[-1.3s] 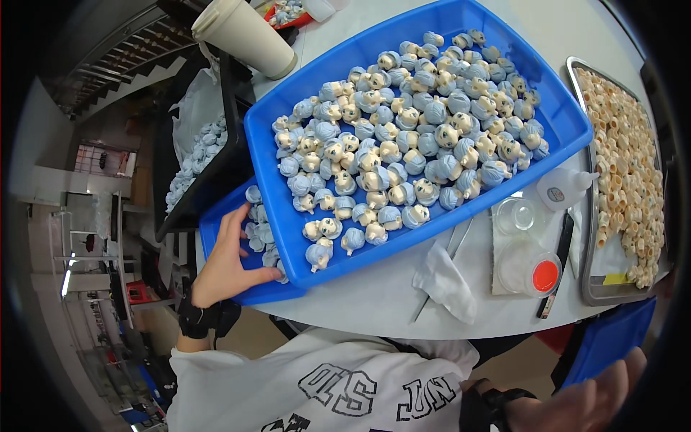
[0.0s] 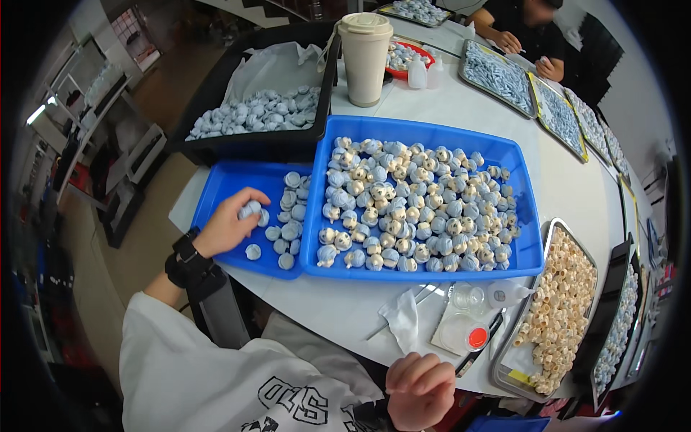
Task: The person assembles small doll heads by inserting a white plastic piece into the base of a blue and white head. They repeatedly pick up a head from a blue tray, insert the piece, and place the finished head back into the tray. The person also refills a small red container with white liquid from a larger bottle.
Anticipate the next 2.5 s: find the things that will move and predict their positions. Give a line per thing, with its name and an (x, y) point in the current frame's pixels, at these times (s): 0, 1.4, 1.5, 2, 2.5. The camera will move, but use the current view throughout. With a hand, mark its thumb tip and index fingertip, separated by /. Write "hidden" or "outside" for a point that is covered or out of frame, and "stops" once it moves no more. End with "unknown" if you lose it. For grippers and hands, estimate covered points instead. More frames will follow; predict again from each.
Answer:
handful of light blue plastic caps: (254, 213) (352, 296) (340, 294) (328, 309) (321, 308)
left hand: (258, 217)/(267, 205) (377, 315)/(372, 316) (373, 314)/(368, 315) (357, 311)/(350, 310) (346, 314)/(335, 312)

